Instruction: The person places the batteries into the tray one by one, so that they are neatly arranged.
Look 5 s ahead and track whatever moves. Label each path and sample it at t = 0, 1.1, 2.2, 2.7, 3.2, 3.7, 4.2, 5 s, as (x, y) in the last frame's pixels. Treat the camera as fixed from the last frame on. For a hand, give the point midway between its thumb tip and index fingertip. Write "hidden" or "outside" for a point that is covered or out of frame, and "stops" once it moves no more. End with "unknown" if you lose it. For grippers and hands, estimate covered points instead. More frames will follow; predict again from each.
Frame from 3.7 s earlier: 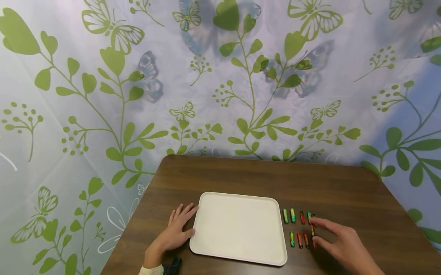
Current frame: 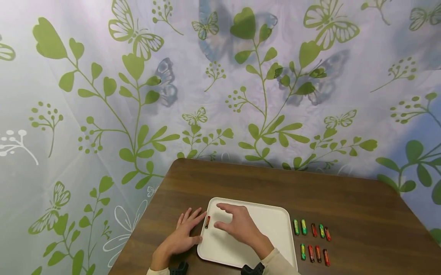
red and black battery: (326, 257) (326, 257) (326, 257) (326, 257) (326, 257) (327, 254) (320, 242) (278, 220)
right hand: (219, 215) (274, 232) (316, 249) (323, 255) (323, 257) (325, 253) (319, 242) (279, 222)

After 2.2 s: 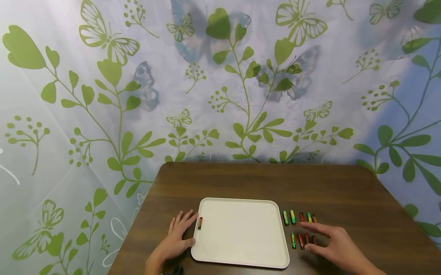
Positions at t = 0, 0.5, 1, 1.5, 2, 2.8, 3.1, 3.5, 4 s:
red and black battery: (314, 241) (314, 241) (314, 241) (316, 239) (309, 229) (268, 213) (255, 211) (234, 212) (217, 213)
right hand: (306, 236) (313, 241) (313, 244) (314, 239) (309, 229) (269, 215) (256, 213) (235, 212) (217, 215)

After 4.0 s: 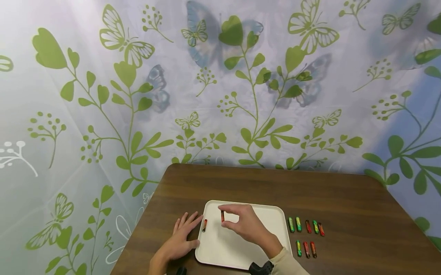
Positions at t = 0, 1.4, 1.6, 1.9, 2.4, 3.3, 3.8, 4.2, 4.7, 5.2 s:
red and black battery: (223, 216) (208, 223) stops
right hand: (223, 218) (207, 224) (206, 224) (207, 224) (217, 221) (246, 227) (268, 231) (284, 236) (303, 241) (313, 246)

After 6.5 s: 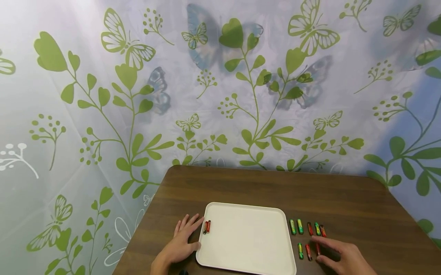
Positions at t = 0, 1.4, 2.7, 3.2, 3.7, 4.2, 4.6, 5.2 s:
red and black battery: (318, 249) (254, 223) (216, 226) (212, 226) stops
right hand: (318, 249) (255, 225) (215, 227) (210, 227) (211, 225) (223, 226) (238, 228) (262, 231)

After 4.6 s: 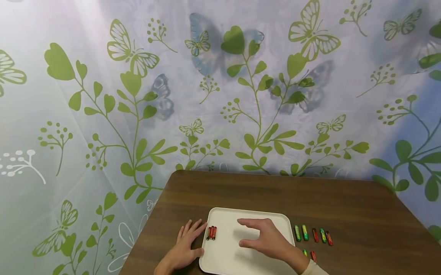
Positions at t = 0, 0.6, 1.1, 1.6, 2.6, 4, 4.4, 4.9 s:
red and black battery: (314, 257) (314, 257) (314, 257) (314, 257) (314, 259) (274, 234) (256, 225) (235, 225)
right hand: (241, 233) (266, 236) (287, 241) (305, 248) (316, 260) (275, 235) (257, 227) (238, 227)

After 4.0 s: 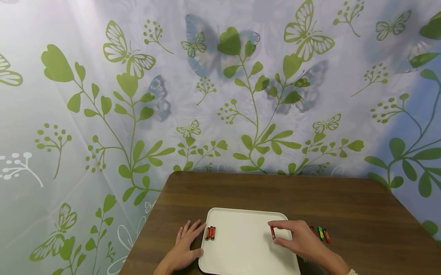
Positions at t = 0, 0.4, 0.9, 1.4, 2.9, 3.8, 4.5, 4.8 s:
red and black battery: (273, 233) (255, 225) (235, 226) (224, 230) (216, 234) stops
right hand: (274, 234) (256, 227) (237, 227) (225, 231) (226, 234) (260, 236) (291, 244) (302, 247)

